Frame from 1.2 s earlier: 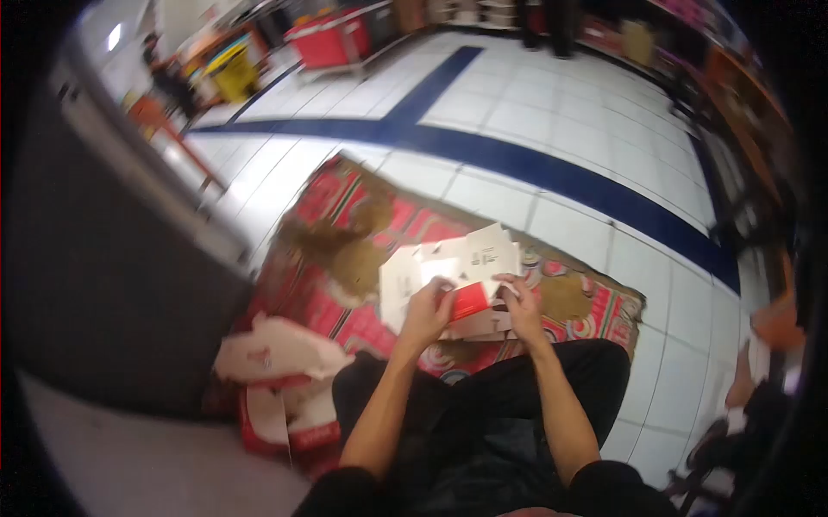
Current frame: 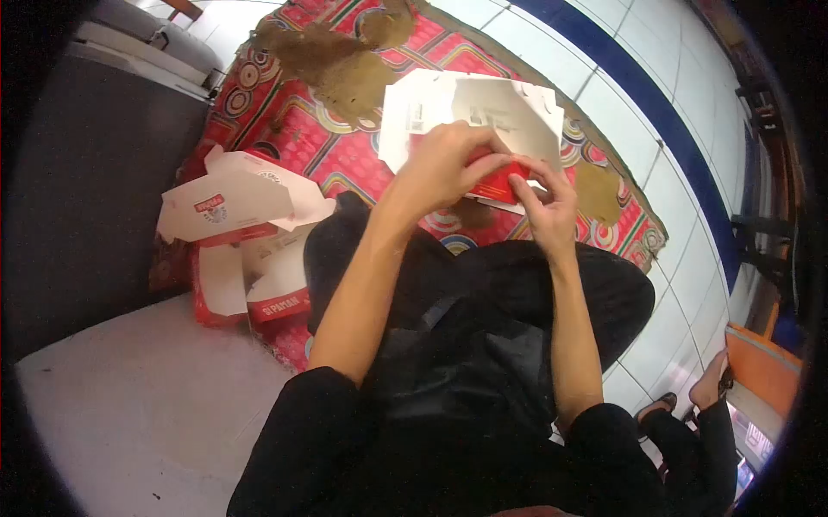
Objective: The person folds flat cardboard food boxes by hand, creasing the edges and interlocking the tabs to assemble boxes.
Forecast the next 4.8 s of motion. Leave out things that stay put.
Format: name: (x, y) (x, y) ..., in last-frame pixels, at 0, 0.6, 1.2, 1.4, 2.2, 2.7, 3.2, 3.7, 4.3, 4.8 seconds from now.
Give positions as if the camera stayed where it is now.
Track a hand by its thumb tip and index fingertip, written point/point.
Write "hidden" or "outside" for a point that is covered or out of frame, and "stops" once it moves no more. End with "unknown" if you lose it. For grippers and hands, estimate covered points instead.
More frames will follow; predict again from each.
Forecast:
red and white cardboard food box: (494, 145) (409, 120) (169, 281) (223, 296) stops
red and white cardboard food box: (411, 114) (411, 114) (472, 137) (476, 137) (472, 153) (463, 123) (482, 212) (491, 251) (473, 228) (407, 221)
left hand: (502, 161)/(496, 155) (451, 216)/(466, 168) (208, 296)/(148, 282) (320, 254)/(270, 207) (451, 227)/(476, 184) (459, 158)/(465, 156) (497, 228)/(501, 213) (510, 297)/(533, 270) (527, 292)/(546, 264) (495, 269)/(449, 224)
right hand: (512, 181)/(514, 157) (496, 204)/(524, 139) (508, 200)/(502, 180) (505, 205)/(499, 189) (489, 226)/(489, 208) (508, 198)/(502, 182) (551, 251)/(555, 231) (546, 305)/(561, 296) (537, 299)/(598, 260) (523, 271)/(536, 243)

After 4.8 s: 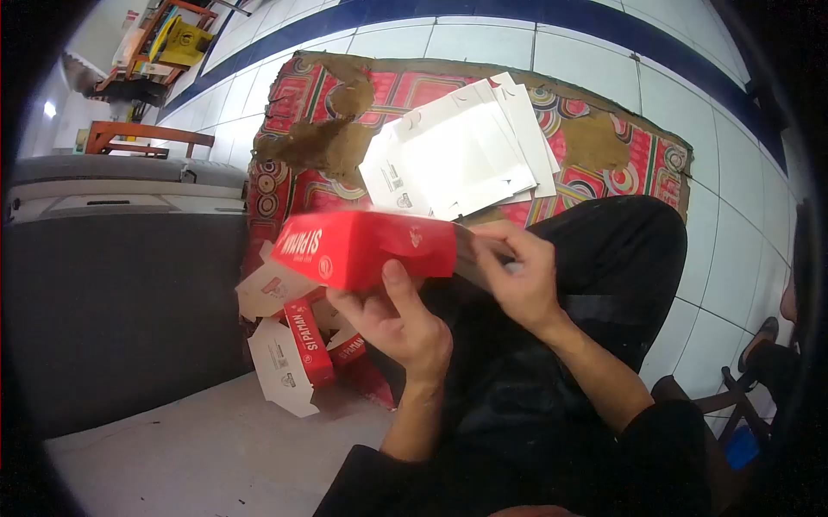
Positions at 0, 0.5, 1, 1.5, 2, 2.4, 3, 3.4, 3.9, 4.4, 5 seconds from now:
red and white cardboard food box: (375, 251) (375, 258) (364, 242) (383, 230) (393, 225) (404, 229) (458, 202) (411, 232) (416, 247) (424, 252) (505, 240)
left hand: (389, 262)/(348, 246) (468, 266)/(464, 243) (468, 260)/(454, 237) (481, 261)/(477, 236) (478, 256)/(472, 227) (500, 271)/(495, 231) (500, 266)/(492, 236) (458, 241)/(411, 210) (481, 243)/(469, 220) (503, 262)/(495, 240) (492, 291)/(497, 258)
right hand: (471, 254)/(471, 226) (497, 240)/(500, 220) (491, 252)/(485, 228) (495, 267)/(500, 240) (500, 265)/(497, 241) (503, 262)/(516, 208) (548, 234)/(558, 197) (512, 262)/(509, 232) (527, 260)/(515, 243) (521, 258)/(515, 238) (555, 228)/(547, 228)

